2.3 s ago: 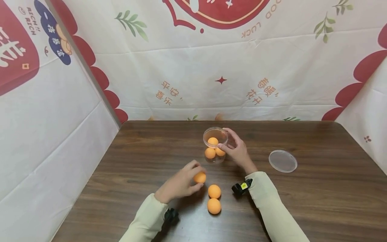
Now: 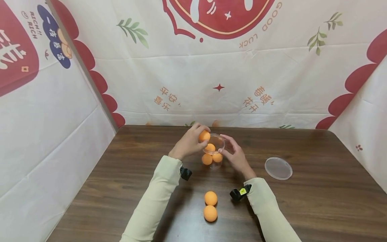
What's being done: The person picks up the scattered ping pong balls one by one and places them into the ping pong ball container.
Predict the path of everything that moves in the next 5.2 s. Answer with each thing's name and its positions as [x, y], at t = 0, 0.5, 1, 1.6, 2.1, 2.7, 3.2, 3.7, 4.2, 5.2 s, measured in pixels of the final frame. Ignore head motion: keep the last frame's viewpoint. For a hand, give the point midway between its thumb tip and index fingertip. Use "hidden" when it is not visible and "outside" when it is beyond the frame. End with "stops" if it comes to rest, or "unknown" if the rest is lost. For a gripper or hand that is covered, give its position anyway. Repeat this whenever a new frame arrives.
orange ping pong ball: [204, 136] [206, 138] [207, 140] [214, 157] stops
left hand: [215, 137] [217, 138] [217, 140] [217, 140] [214, 140] [204, 142] [200, 152] [211, 168] [220, 184] [224, 198]

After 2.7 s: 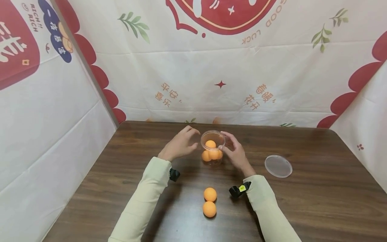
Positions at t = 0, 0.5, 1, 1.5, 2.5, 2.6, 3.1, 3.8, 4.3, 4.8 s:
orange ping pong ball: [210, 194] [210, 194] [210, 194] [210, 194] [211, 194] [210, 193] [208, 185] [200, 170] [194, 157] [192, 144]
left hand: [204, 139] [201, 149] [211, 165] [220, 181] [224, 194] [224, 195] [220, 186] [212, 172] [206, 159] [202, 145]

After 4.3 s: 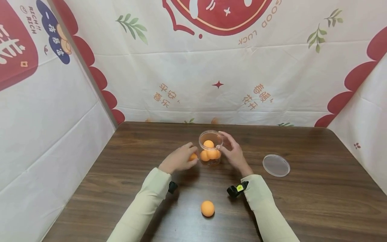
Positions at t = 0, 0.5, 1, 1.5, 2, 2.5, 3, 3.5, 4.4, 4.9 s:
orange ping pong ball: [192, 157] [190, 144] [193, 137] [206, 137] [209, 139] [208, 140] [204, 144] stops
left hand: [204, 158] [200, 144] [205, 137] [216, 137] [219, 139] [219, 140] [219, 139] [216, 139] [204, 140] [202, 146]

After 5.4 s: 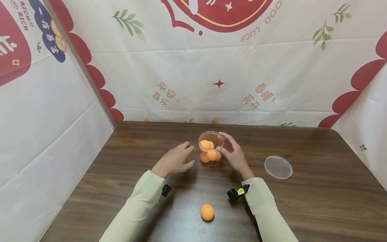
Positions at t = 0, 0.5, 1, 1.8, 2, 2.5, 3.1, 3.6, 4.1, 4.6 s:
orange ping pong ball: [207, 212] [207, 212] [207, 212] [209, 215] [208, 209] [192, 172] [190, 150] [195, 138] [214, 137] [214, 138]
left hand: [201, 157] [205, 174] [219, 203] [218, 221] [216, 213] [202, 174] [200, 152] [206, 140] [224, 139] [225, 140]

